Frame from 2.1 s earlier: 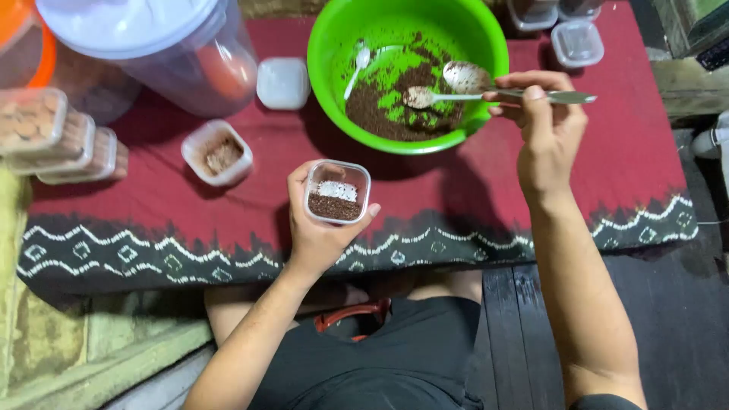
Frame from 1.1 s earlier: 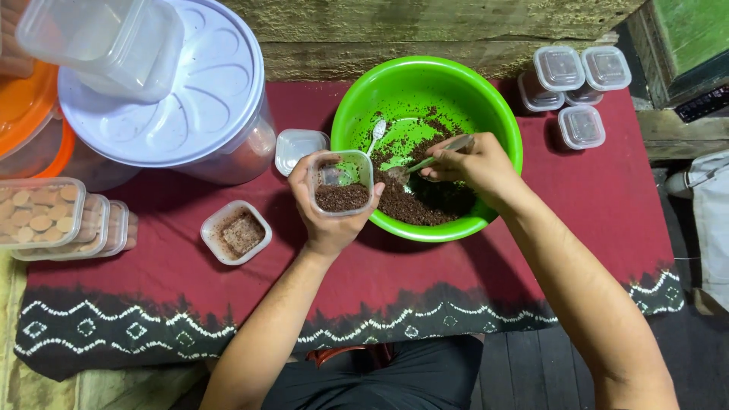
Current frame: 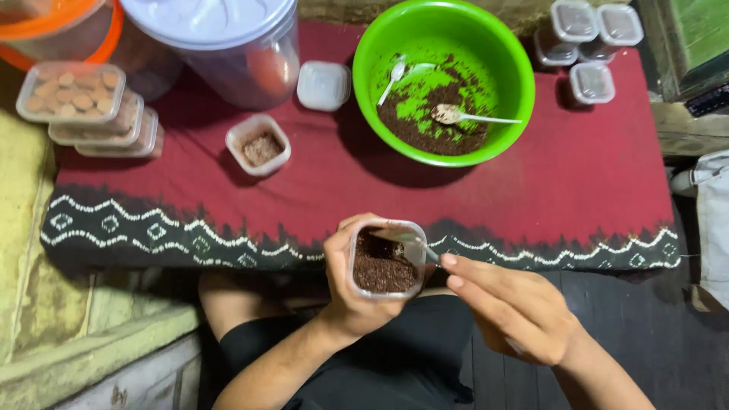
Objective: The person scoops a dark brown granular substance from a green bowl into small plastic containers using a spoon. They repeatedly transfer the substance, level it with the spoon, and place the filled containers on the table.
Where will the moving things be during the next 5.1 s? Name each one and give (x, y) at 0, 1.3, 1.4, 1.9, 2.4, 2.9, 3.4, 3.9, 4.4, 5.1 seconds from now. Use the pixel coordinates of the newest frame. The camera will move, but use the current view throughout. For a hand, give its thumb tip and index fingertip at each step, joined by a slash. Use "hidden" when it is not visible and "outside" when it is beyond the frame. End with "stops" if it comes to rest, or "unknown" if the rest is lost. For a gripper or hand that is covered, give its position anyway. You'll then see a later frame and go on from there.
small clear plastic container with brown granules: (386, 260) (327, 392) (329, 388) (308, 370) (316, 363) (330, 370) (350, 371) (360, 363) (359, 364) (341, 361)
metal spoon: (439, 260) (367, 407) (365, 407) (350, 385) (381, 363) (397, 344) (417, 343) (426, 352) (415, 357) (401, 341)
left hand: (431, 270)/(365, 222) (363, 384)/(301, 369) (368, 381)/(299, 370) (346, 357)/(273, 354) (352, 369)/(290, 340) (366, 377)/(312, 341) (380, 380)/(338, 339) (384, 363)/(345, 337) (382, 364)/(345, 338) (361, 360)/(332, 332)
right hand: (473, 293)/(454, 276) outside outside (362, 404)/(364, 405) (387, 369)/(391, 352) (406, 343)/(404, 339) (428, 340)/(427, 338) (428, 349)/(432, 346) (410, 351)/(418, 352) (410, 331)/(408, 337)

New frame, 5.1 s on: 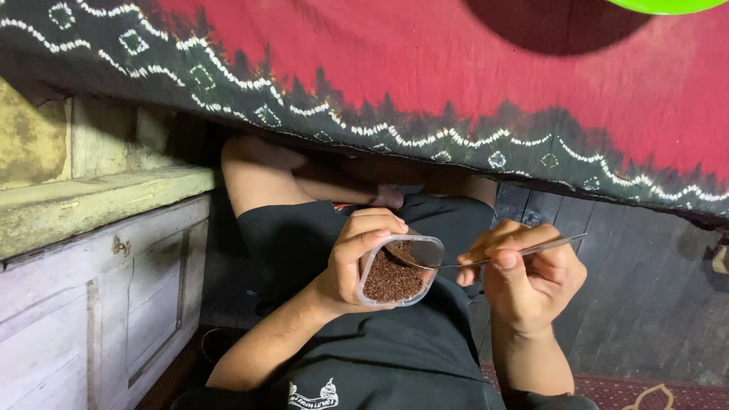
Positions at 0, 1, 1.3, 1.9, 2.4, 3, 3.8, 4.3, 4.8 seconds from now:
small clear plastic container with brown granules: (400, 271) (396, 288) (403, 288) (407, 277) (401, 267) (506, 49) outside outside outside
metal spoon: (484, 262) (485, 276) (488, 286) (470, 286) (508, 283) outside outside outside outside
left hand: (427, 276)/(390, 233) (435, 294)/(390, 245) (436, 299)/(392, 248) (418, 264)/(395, 249) (428, 274)/(385, 237) (556, 88)/outside (556, 33)/outside outside (650, 24)/outside
right hand: (505, 252)/(494, 258) (510, 286)/(493, 274) (508, 296)/(499, 284) (461, 288)/(516, 316) (519, 289)/(517, 278) outside outside outside outside

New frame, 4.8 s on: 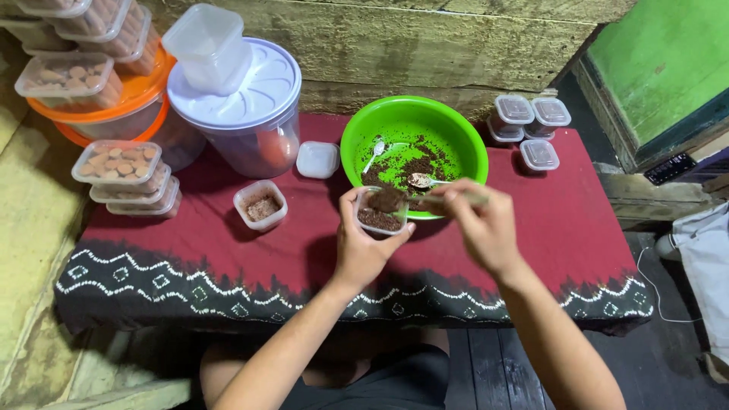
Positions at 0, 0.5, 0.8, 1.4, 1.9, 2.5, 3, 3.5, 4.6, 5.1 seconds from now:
small clear plastic container with brown granules: (382, 211) (351, 312) (329, 372) (322, 401) outside (336, 409) outside (331, 408) outside (322, 364)
metal spoon: (427, 202) (402, 309) (389, 372) (374, 394) (380, 376) (379, 399) (389, 385) outside outside (344, 366)
left hand: (410, 228)/(367, 188) (386, 323)/(336, 282) (372, 387)/(302, 344) outside/(304, 369) outside/(312, 379) outside/(320, 377) outside/(326, 382) outside/(313, 374) outside/(312, 376) (349, 382)/(310, 336)
right hand: (440, 195)/(428, 195) (422, 329)/(411, 317) (414, 394)/(402, 385) (394, 391)/(394, 383) (389, 355)/(393, 370) (391, 405)/(400, 402) (388, 377)/(397, 386) outside outside (362, 362)/(364, 367)

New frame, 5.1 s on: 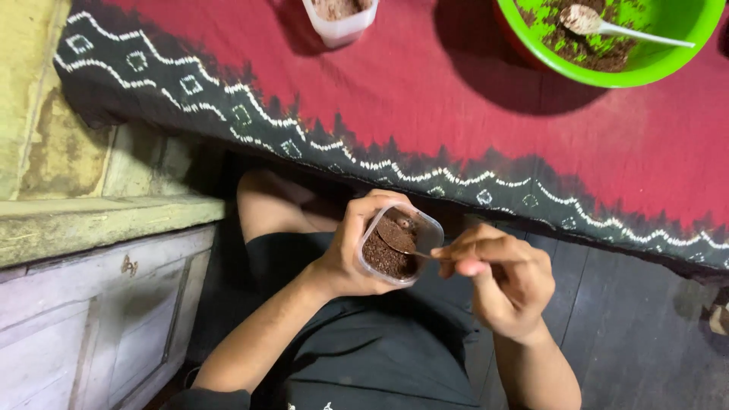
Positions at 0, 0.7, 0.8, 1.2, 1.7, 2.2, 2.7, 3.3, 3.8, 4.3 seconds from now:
small clear plastic container with brown granules: (400, 244) (430, 122) (435, 105) (432, 94) (430, 103) (412, 114) (386, 99) (385, 92) stops
metal spoon: (439, 257) (496, 132) (499, 111) (491, 62) (488, 69) (464, 85) (443, 78) (442, 77) (440, 63) (457, 60)
left hand: (424, 269)/(394, 208) (456, 158)/(429, 84) (448, 140)/(431, 70) (443, 131)/(429, 66) (445, 135)/(429, 79) (426, 152)/(417, 76) (395, 135)/(382, 58) (399, 133)/(374, 33) (395, 128)/(369, 32) (395, 128)/(373, 32)
right hand: (469, 261)/(464, 265) (508, 122)/(496, 135) (509, 93)/(492, 109) (510, 29)/(501, 50) (491, 41)/(482, 64) (463, 50)/(452, 81) (450, 62)/(443, 79) (446, 70)/(433, 74) (447, 51)/(440, 56) (481, 54)/(469, 46)

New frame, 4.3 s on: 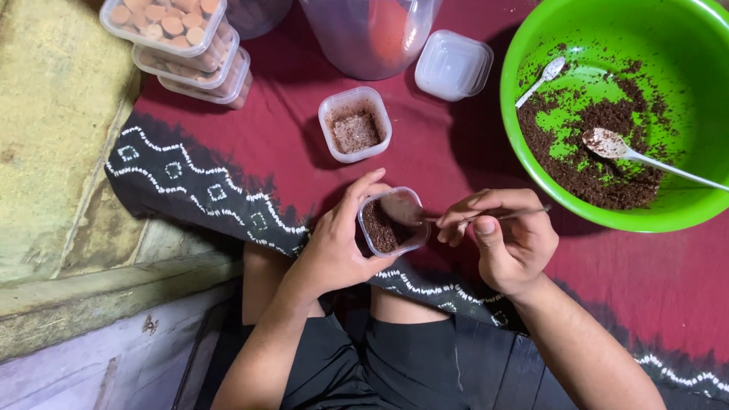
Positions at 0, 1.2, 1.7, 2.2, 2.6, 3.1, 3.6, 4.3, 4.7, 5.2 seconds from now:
small clear plastic container with brown granules: (393, 223) (392, 222) (393, 221) (494, 172) (578, 86) (567, 98) (578, 95) (585, 95) (586, 109) (589, 116)
metal spoon: (461, 218) (450, 249) (437, 244) outside (693, 173) (649, 170) (634, 161) (709, 134) outside outside
left hand: (402, 253)/(383, 170) (395, 256)/(378, 165) (395, 255)/(375, 169) (516, 204)/(468, 109) (589, 118)/(562, 16) (586, 135)/(545, 30) (591, 125)/(561, 31) (594, 130)/(566, 30) (594, 147)/(569, 47) (592, 152)/(575, 54)
right hand: (485, 218)/(474, 203) (447, 264)/(441, 260) (436, 273)/(423, 264) outside (713, 170)/(705, 165) (654, 163)/(639, 164) (614, 154)/(606, 156) (726, 119)/(709, 120) outside outside

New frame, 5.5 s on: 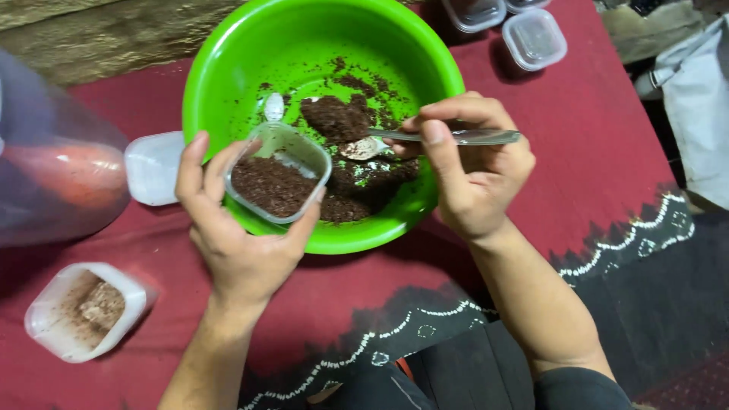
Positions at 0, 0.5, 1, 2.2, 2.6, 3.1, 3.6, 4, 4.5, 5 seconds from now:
small clear plastic container with brown granules: (278, 173) (281, 174) (287, 176) (299, 185) (295, 230) (250, 367) (253, 360) (253, 361) (256, 360) (251, 365)
metal spoon: (412, 136) (408, 145) (396, 161) (368, 206) (376, 255) (306, 378) (286, 381) (284, 377) (284, 380) (330, 360)
left hand: (315, 191)/(200, 140) (318, 193)/(207, 138) (323, 195)/(210, 137) (335, 200)/(212, 156) (334, 235)/(204, 211) (285, 362)/(173, 360) (285, 359)/(183, 368) stops
right hand: (431, 122)/(430, 111) (427, 131)/(425, 123) (414, 151)/(412, 138) (391, 238)/(376, 230) (397, 277)/(395, 281) (321, 400)/(317, 388) outside/(303, 388) (285, 406)/(297, 385) outside/(311, 395) (341, 400)/(356, 368)

